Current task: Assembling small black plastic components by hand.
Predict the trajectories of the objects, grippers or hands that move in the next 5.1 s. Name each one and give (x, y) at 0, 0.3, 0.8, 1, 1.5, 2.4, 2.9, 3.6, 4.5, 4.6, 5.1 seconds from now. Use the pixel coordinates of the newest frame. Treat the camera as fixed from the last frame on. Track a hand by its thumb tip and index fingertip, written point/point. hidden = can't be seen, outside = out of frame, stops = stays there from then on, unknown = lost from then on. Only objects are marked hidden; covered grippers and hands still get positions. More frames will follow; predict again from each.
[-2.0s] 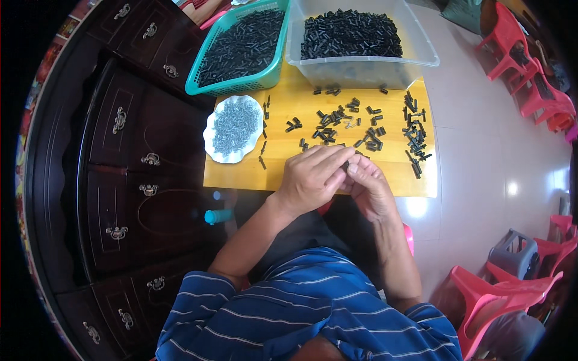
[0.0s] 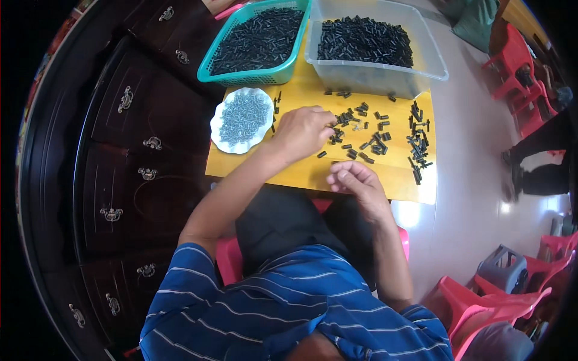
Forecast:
left hand: (330, 130)/(330, 122) (353, 132)/(349, 128) (352, 130)/(349, 128) (346, 152)/(346, 147) (339, 170)/(338, 165) (328, 170)/(326, 170) (323, 166)/(319, 165) (324, 156)/(320, 153) (330, 165)/(331, 167) (328, 158)/(330, 163) (321, 144)/(319, 145)
right hand: (345, 170)/(336, 168) (342, 171)/(334, 169) (346, 168)/(337, 166) (360, 159)/(351, 160) (349, 166)/(345, 172) (371, 135)/(372, 138) (390, 123)/(390, 120) (335, 152)/(333, 158) (372, 139)/(369, 147) (374, 139)/(369, 151) (380, 127)/(376, 131)

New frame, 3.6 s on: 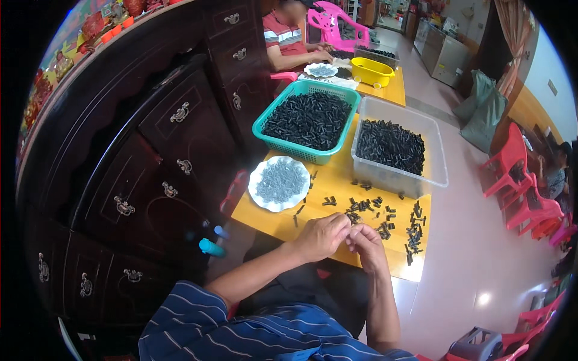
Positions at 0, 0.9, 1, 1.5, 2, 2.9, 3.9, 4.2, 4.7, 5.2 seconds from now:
small black plastic sleeve: hidden hidden hidden hidden hidden (362, 224) (360, 228) (366, 230) (396, 222) (394, 225)
left hand: (347, 231)/(344, 228) (349, 239)/(348, 241) (349, 233)/(349, 237) (343, 222)/(341, 222) (353, 223)/(356, 220) (358, 219)/(359, 215) (356, 230)/(354, 226) (363, 228)/(364, 223) (376, 192)/(379, 192) (376, 199)/(375, 200)
right hand: (354, 229)/(351, 234) (382, 225)/(379, 231) (385, 225)/(379, 234) (392, 217)/(387, 220) (400, 219)/(393, 219) (370, 221)/(365, 223) (366, 224)/(364, 223) (372, 222)/(368, 222) (403, 219)/(399, 219) (401, 223)/(396, 223)

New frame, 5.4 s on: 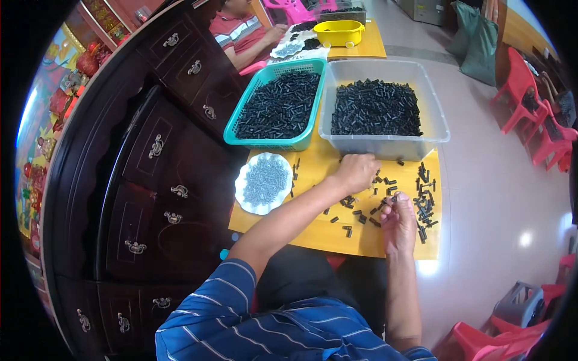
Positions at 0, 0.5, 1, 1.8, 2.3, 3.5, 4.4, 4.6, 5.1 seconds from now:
small black plastic sleeve: (394, 199) (392, 199) (392, 198) (388, 199) (380, 202) (370, 208) (369, 213) (368, 214) (360, 210)
left hand: (375, 171)/(374, 170) (378, 172)/(376, 171) (377, 171)/(377, 170) (377, 196)/(378, 191) (371, 203)/(372, 202) (370, 220)/(374, 195) (366, 217)/(360, 212) (368, 217)/(359, 215) (361, 214)/(355, 211)
right hand: (402, 195)/(398, 195) (400, 194)/(395, 194) (401, 193)/(395, 194) (398, 193)/(393, 194) (388, 196)/(387, 195) (377, 198)/(372, 199) (374, 203)/(372, 204) (375, 205)/(374, 206) (368, 206)/(369, 207)

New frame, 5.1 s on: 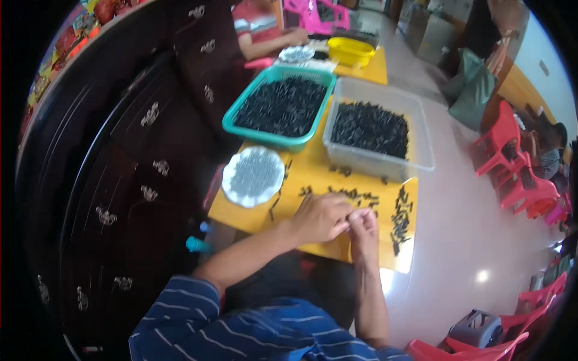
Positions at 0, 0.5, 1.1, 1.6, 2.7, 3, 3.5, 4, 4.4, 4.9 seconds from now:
left hand: (349, 221)/(345, 217) (340, 221)/(340, 217) (326, 192)/(329, 181) (303, 166)/(307, 156) (310, 195)/(309, 192) (322, 214)/(320, 209) (326, 224)/(327, 220) (322, 224)/(324, 221) (323, 226)/(326, 223) (329, 229)/(335, 223)
right hand: (354, 215)/(355, 216) (347, 218)/(350, 221) (353, 215)/(352, 218) (378, 211)/(367, 217) (379, 210)/(370, 211) (351, 216)/(347, 217) (335, 224)/(334, 229) (332, 227)/(332, 232) (330, 229)/(330, 234) (327, 228)/(325, 225)

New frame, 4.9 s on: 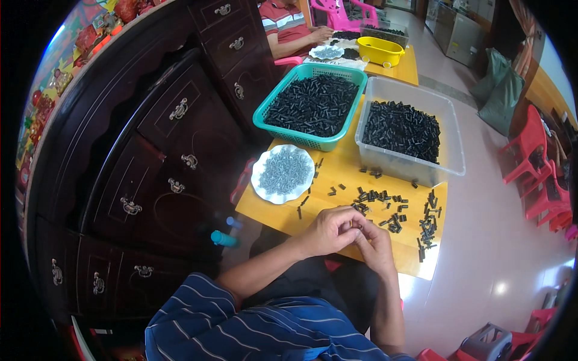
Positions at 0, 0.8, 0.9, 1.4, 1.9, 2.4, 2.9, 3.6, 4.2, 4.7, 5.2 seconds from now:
small black plastic sleeve: hidden hidden hidden hidden hidden hidden (374, 216) (365, 216) stops
left hand: (355, 231)/(362, 225) (346, 222)/(352, 209) (347, 224)/(354, 212) (349, 232)/(354, 220) (355, 233)/(365, 220) (334, 201)/(340, 190) (330, 190)/(332, 187) (350, 211)/(352, 206) (353, 214)/(357, 208) (356, 220)/(365, 215) (357, 219)/(373, 205)
right hand: (353, 230)/(351, 226) (358, 226)/(356, 234) (358, 227)/(356, 234) (355, 230)/(353, 236) (360, 227)/(360, 229) (378, 218)/(372, 218) (380, 216)/(376, 212) (368, 220)/(368, 213) (362, 224)/(364, 217) (361, 225)/(361, 219) (361, 225)/(358, 220)

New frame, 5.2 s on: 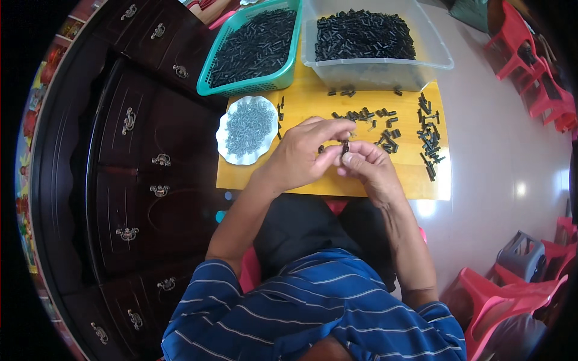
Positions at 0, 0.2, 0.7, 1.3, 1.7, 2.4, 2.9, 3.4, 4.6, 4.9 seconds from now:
short black plastic tube: hidden hidden hidden hidden hidden (317, 143) (317, 145) (318, 157) (392, 122) (393, 123)
left hand: (336, 150)/(349, 128) (341, 150)/(352, 118) (347, 156)/(350, 138) (348, 155)/(354, 140) (342, 169)/(344, 154) (298, 128)/(300, 116) (316, 149)/(320, 137) (319, 164)/(317, 153) (354, 134)/(352, 133) (355, 128)/(353, 126)
right hand: (345, 156)/(341, 151) (349, 152)/(345, 146) (361, 143)/(347, 147) (355, 148)/(349, 154) (348, 152)/(339, 160) (325, 183)/(331, 194) (323, 193)/(330, 202) (329, 171)/(332, 180) (391, 127)/(393, 120) (392, 126)/(392, 120)

